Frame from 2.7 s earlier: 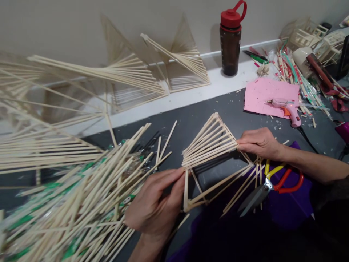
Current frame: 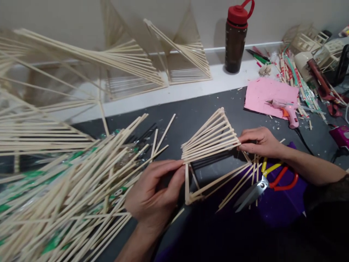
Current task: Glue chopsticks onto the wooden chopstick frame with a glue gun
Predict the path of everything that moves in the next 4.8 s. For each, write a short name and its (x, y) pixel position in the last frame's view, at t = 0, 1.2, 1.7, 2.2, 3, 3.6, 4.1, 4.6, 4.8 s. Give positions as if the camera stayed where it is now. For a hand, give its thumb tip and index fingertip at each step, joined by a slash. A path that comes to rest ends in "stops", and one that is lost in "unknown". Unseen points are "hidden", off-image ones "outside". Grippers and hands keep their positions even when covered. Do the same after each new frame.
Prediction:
right hand: (239, 150)/(234, 150) (241, 146)/(239, 150) (241, 146)/(239, 149) (243, 143)/(242, 151) (242, 145)/(237, 146) (239, 146)/(235, 147) (239, 145)/(235, 148) (239, 144)/(238, 146) (239, 145)/(239, 145)

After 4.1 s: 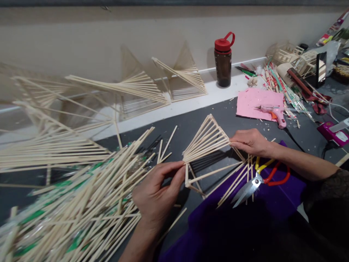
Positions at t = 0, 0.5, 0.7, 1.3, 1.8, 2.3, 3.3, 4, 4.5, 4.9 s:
single wooden chopstick: (208, 154) (208, 153) (208, 153) (208, 152) (209, 151) (209, 152) (209, 152) (211, 154) (220, 150) (218, 154)
left hand: (184, 167)/(184, 164) (185, 166)/(185, 164) (185, 166)/(185, 163) (186, 166)/(186, 163) (186, 166)/(186, 163) (185, 166)/(187, 163) (185, 167)/(186, 165) (185, 166)/(187, 165) (190, 194)/(189, 191) (207, 183)/(200, 182)
right hand: (230, 145)/(229, 149) (230, 145)/(231, 147) (230, 145)/(233, 146) (251, 128)/(254, 131) (286, 100)/(286, 102) (236, 141)/(232, 145) (232, 144)/(230, 146) (234, 149)/(240, 150) (247, 143)/(244, 148) (242, 146)/(242, 151)

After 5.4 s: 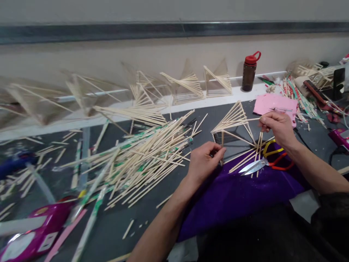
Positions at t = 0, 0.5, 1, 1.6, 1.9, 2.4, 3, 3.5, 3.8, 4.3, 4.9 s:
single wooden chopstick: (242, 122) (263, 109) (296, 104) (251, 173) (263, 207) (271, 221) (250, 205) (245, 201) (233, 182) (241, 194) hidden
scissors with red and yellow handles: (264, 162) (264, 162) (264, 162) (264, 162) (264, 162) (264, 162) (266, 160) (274, 157) (274, 170) (270, 187) (267, 192)
left hand: (222, 149)/(221, 154) (218, 148)/(217, 152) (220, 145)/(213, 141) (265, 179)/(264, 175) (273, 208)/(268, 206) (277, 211)/(269, 211) (256, 198)/(250, 191) (249, 191)/(247, 180) (240, 183)/(239, 175) (244, 194)/(243, 185) (245, 194)/(244, 192)
right hand: (260, 119)/(259, 123) (284, 113)/(281, 115) (314, 113)/(308, 117) (289, 155)/(288, 160) (262, 189)/(260, 182) (267, 198)/(266, 198) (279, 157)/(268, 151) (279, 157)/(276, 150) (277, 173)/(271, 163) (273, 197)/(267, 176) (270, 206)/(265, 181)

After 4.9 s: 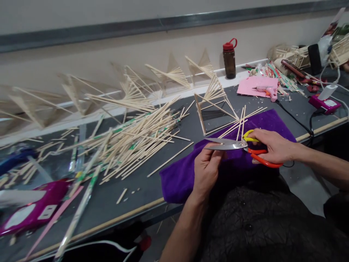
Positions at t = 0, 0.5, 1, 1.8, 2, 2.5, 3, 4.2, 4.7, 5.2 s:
scissors with red and yellow handles: (243, 145) (240, 144) (243, 147) (250, 146) (247, 147) (247, 151) stops
left hand: (221, 147)/(223, 151) (219, 147)/(222, 149) (228, 150)/(230, 154) (230, 150)/(230, 152) (228, 149)/(225, 151) (232, 156)/(232, 156) (234, 159)/(235, 159) (232, 158)/(235, 166) (232, 156)/(230, 158) (232, 159)/(233, 160)
right hand: (251, 162)/(246, 142) (248, 164)/(243, 143) (246, 164)/(247, 148) (257, 154)/(259, 150) (255, 153)/(256, 149) (250, 171)/(252, 151) (257, 162)/(256, 155) (254, 166)/(254, 155) (255, 163)/(254, 156) (251, 175)/(253, 153)

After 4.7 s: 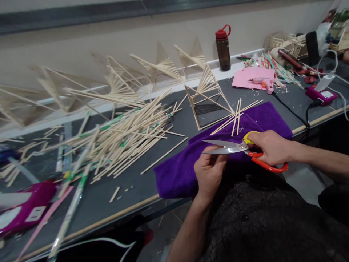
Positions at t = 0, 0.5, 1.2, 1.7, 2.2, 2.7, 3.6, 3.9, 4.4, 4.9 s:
single wooden chopstick: hidden hidden hidden hidden (208, 161) (202, 146) (208, 82) (199, 81) (198, 95) (198, 96)
scissors with red and yellow handles: (243, 147) (243, 148) (245, 149) (243, 146) (246, 132) (243, 130) (236, 131) stops
left hand: (226, 150)/(225, 152) (226, 153)/(228, 154) (227, 155)/(231, 156) (226, 150)/(230, 159) (201, 136)/(202, 132) (180, 129)/(179, 128) (156, 80)/(157, 86) (174, 90)/(171, 90) (183, 104)/(180, 101) (182, 104)/(182, 101)
right hand: (250, 156)/(250, 150) (246, 168)/(249, 147) (251, 159)/(250, 150) (249, 152)/(251, 149) (253, 135)/(254, 128) (251, 123)/(248, 119) (228, 82)/(225, 86) (218, 78)/(213, 79) (216, 88)/(213, 90) (217, 90)/(211, 92)

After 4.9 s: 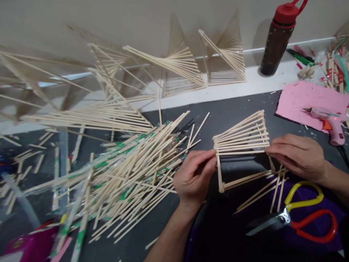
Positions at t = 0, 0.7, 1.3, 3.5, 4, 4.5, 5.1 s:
right hand: (274, 154)/(264, 155) (267, 151)/(269, 153) (267, 148)/(268, 149) (266, 152)/(269, 154) (265, 152)/(268, 156) (265, 152)/(269, 155) (267, 151)/(270, 152)

